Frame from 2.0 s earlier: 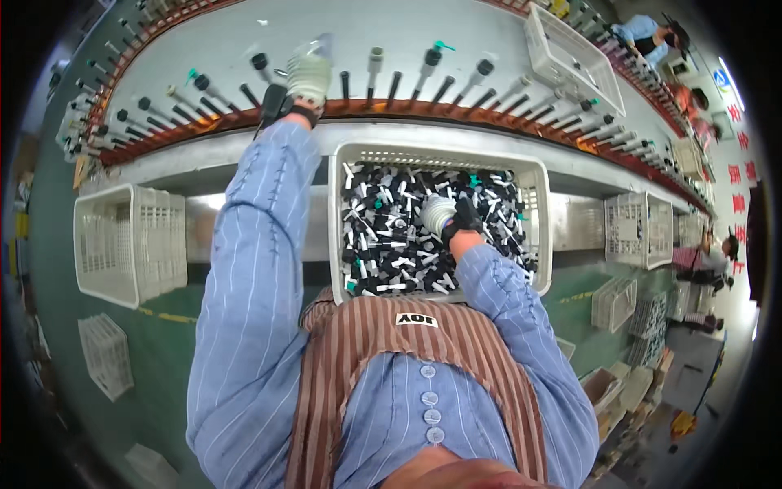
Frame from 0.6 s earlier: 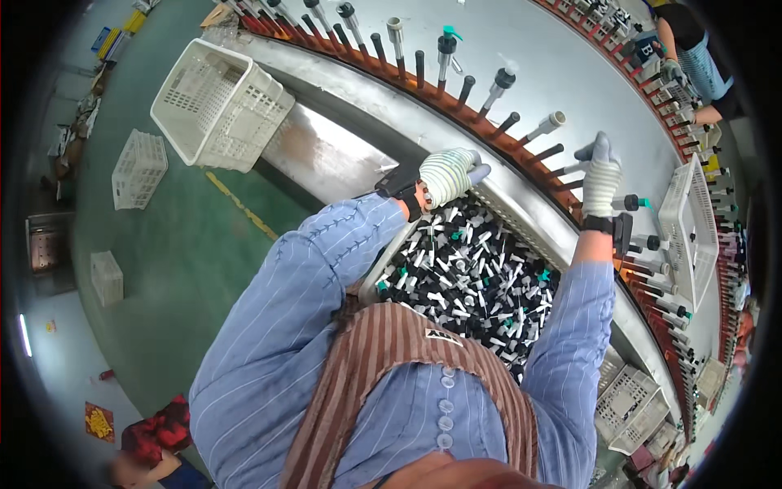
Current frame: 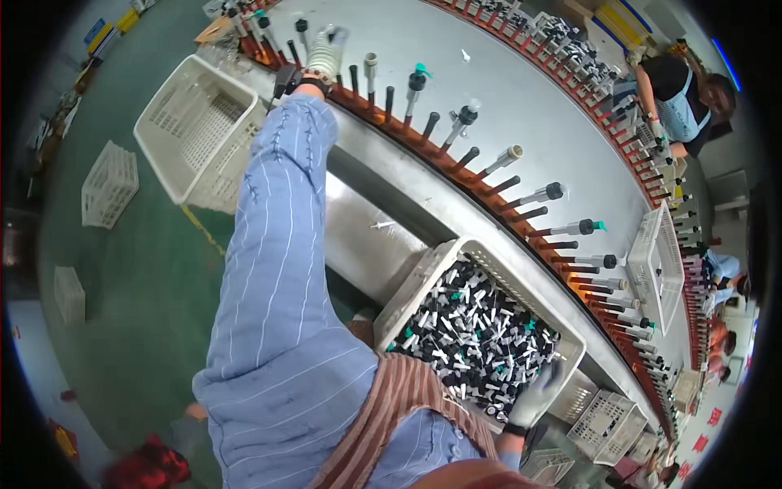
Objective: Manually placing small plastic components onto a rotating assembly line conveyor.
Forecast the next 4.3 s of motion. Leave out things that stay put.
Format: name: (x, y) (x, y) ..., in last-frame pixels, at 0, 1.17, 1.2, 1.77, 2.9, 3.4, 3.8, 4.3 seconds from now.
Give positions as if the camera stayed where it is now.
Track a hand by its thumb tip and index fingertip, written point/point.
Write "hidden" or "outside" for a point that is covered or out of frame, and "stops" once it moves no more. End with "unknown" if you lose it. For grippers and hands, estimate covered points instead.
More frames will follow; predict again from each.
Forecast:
left hand: (335, 30)/(324, 30) (408, 230)/(410, 218) (416, 231)/(418, 219) (493, 343)/(500, 326) (475, 247)/(485, 241) (440, 329)/(452, 322) (444, 326)/(449, 325) (478, 324)/(477, 313)
right hand: (551, 365)/(561, 355) (455, 314)/(462, 312) (458, 315)/(464, 311) (494, 330)/(484, 321) (555, 386)/(551, 385) (553, 381)/(549, 382) (505, 364)/(503, 355) (484, 361)/(476, 350)

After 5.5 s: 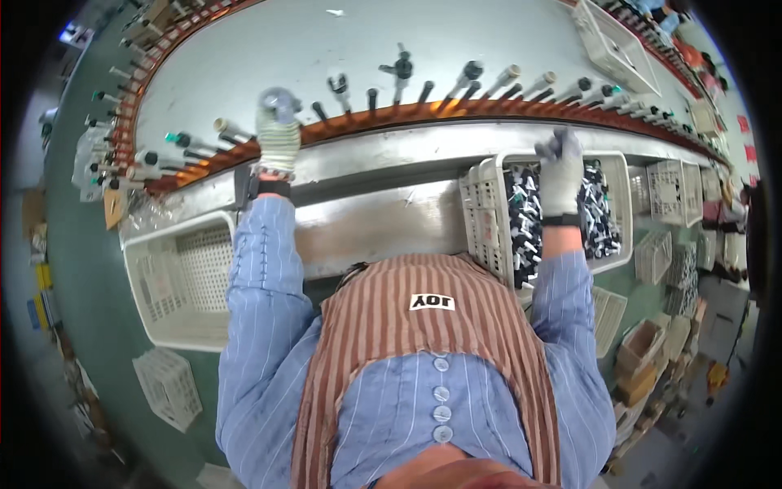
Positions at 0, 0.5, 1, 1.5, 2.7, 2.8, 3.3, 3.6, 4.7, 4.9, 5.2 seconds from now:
black pump head with white nozzle: (279, 103) (233, 113) (200, 134) hidden hidden hidden hidden hidden hidden hidden hidden
black pump head with clear nozzle: (556, 143) (467, 62) (507, 106) (507, 106) (507, 106) (507, 106) hidden hidden hidden hidden hidden
black pump head with clear nozzle: hidden hidden hidden hidden (483, 60) (473, 70) (406, 74) (339, 87) (201, 122) stops
black pump head with white nozzle: hidden hidden hidden hidden (588, 216) (604, 209) (589, 85) (535, 74) (345, 66) stops
left hand: (283, 93)/(288, 96) (232, 118)/(230, 112) (354, 168)/(357, 159) (530, 236)/(530, 225) (491, 54)/(488, 64) (478, 61)/(475, 70) (409, 65)/(410, 81) (360, 68)/(363, 85) (550, 244)/(554, 246) (503, 248)/(501, 249) (545, 232)/(546, 232)
right hand: (566, 132)/(558, 133) (450, 60)/(449, 66) (508, 173)/(504, 168) (537, 227)/(539, 223) (589, 206)/(585, 206) (605, 200)/(599, 203) (597, 78)/(578, 79) (543, 65)/(525, 71) (576, 232)/(582, 224) (586, 245)/(589, 240) (588, 244)/(591, 239)

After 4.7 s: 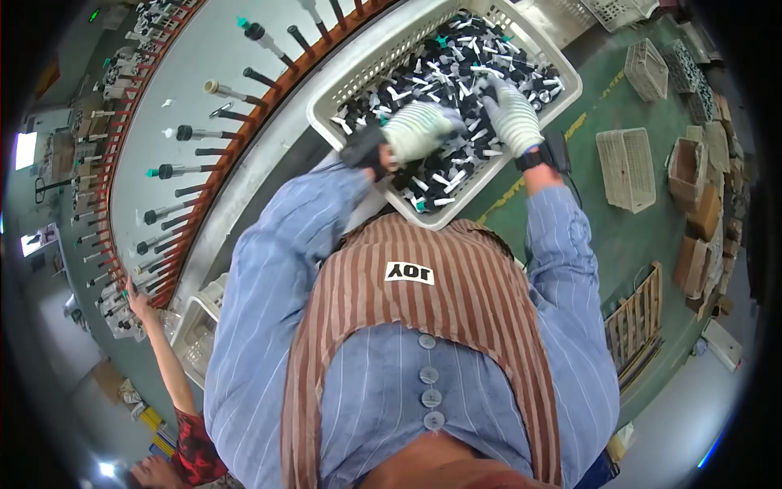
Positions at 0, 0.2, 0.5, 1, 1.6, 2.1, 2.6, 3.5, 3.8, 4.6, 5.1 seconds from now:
black pump head with white nozzle: hidden hidden hidden (175, 84) (184, 83) (167, 141) (161, 172) (131, 255) (131, 255) hidden hidden
black pump head with clear nozzle: hidden hidden hidden hidden hidden hidden (414, 69) (218, 70) (210, 94) stops
left hand: (453, 131)/(463, 129) (420, 165)/(426, 165) (447, 122)/(455, 118) (224, 49)/(252, 48) (228, 53)/(244, 66) (213, 99)/(212, 101) (185, 163)/(174, 163) (266, 223)/(262, 214) (287, 209)/(289, 201) (399, 102)/(389, 96) (392, 104)/(375, 96)
right hand: (487, 96)/(491, 83) (506, 103)/(510, 94) (513, 100)/(518, 91) (514, 96)/(521, 84) (518, 97)/(528, 84) (526, 85)/(533, 75) (425, 41)/(415, 53) (218, 64)/(234, 68) (302, 173)/(297, 158) (433, 120)/(428, 120) (421, 105)/(417, 96)

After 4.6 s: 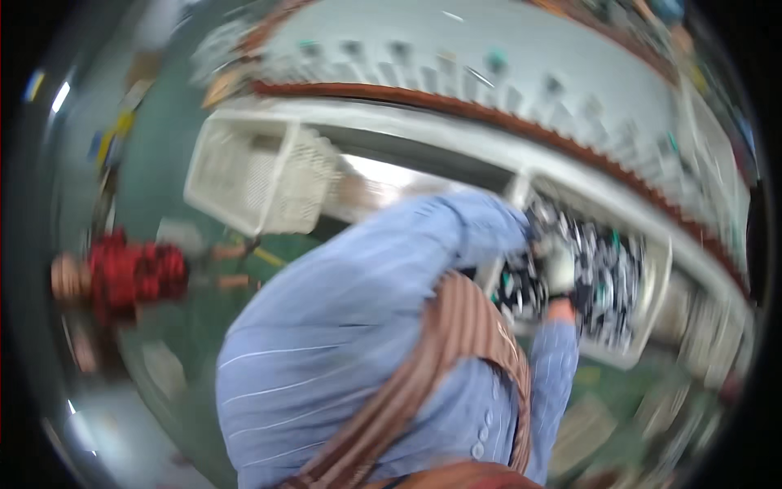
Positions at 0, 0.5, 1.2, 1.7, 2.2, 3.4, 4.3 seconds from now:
black pump head with clear nozzle: hidden hidden (509, 112) (432, 50) (381, 44) (278, 54) hidden
black pump head with white nozzle: hidden hidden (540, 194) (525, 161) (577, 105) (397, 51) (397, 51)
left hand: (553, 228)/(553, 216) (552, 226)/(551, 208) (516, 117)/(519, 126) (440, 44)/(440, 63) (394, 37)/(390, 45) (394, 167)/(400, 162) (551, 229)/(556, 224)
right hand: (551, 261)/(548, 257) (556, 244)/(560, 236) (557, 215)/(561, 211) (568, 204)/(559, 207) (616, 123)/(607, 124) (483, 127)/(492, 114) (561, 272)/(561, 268)

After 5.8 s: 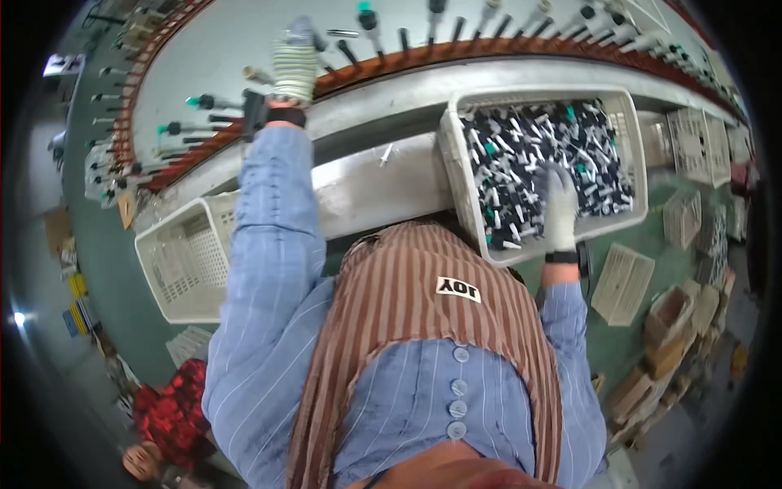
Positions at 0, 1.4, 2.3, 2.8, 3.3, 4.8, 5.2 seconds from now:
black pump head with clear nozzle: (307, 35) (179, 128) hidden hidden hidden hidden hidden
black pump head with clear nozzle: hidden (372, 5) (281, 62) (222, 90) (222, 90) hidden hidden
black pump head with clear nozzle: hidden hidden hidden (473, 189) (406, 73) (207, 102) (207, 102)
black pump head with green nozzle: hidden hidden hidden hidden hidden (497, 194) (418, 81)
left hand: (313, 32)/(312, 41) (376, 9)/(396, 17) (281, 52)/(283, 60) (437, 166)/(434, 141) (409, 67)/(417, 63) (447, 164)/(445, 126) (430, 68)/(438, 68)
right hand: (550, 168)/(542, 163) (520, 173)/(520, 158) (490, 131)/(496, 127) (492, 175)/(486, 166) (505, 178)/(502, 153) (509, 154)/(504, 150) (518, 161)/(500, 153)

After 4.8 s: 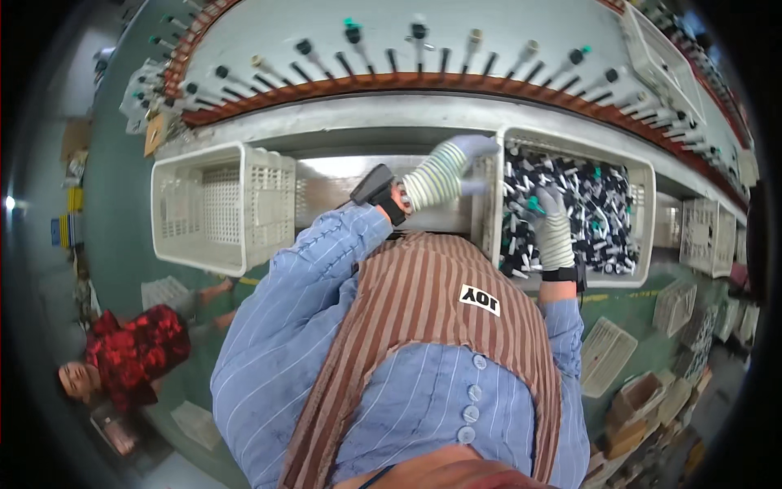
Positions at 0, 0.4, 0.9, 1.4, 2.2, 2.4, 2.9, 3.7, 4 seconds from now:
black pump head with green nozzle: (534, 207) (505, 91) (422, 28) (365, 38) (299, 37) (299, 37) (299, 37) hidden hidden
black pump head with white nozzle: hidden hidden hidden hidden (542, 74) (507, 21) (444, 24) (339, 33) (339, 33)
black pump head with clear nozzle: hidden hidden hidden hidden hidden hidden hidden (505, 205) (527, 149)
left hand: (486, 182)/(494, 148) (500, 94)/(506, 96) (429, 22)/(427, 42) (381, 52)/(368, 45) (493, 65)/(502, 83) (475, 11)/(485, 33) (419, 11)/(422, 37) (508, 228)/(517, 211) (530, 151)/(530, 152)
right hand: (539, 192)/(535, 189) (548, 197)/(533, 188) (551, 188)/(547, 184) (527, 187)/(534, 182) (537, 204)/(550, 183) (548, 202)/(556, 184) (513, 156)/(523, 155) (514, 208)/(510, 196) (551, 187)/(564, 159)

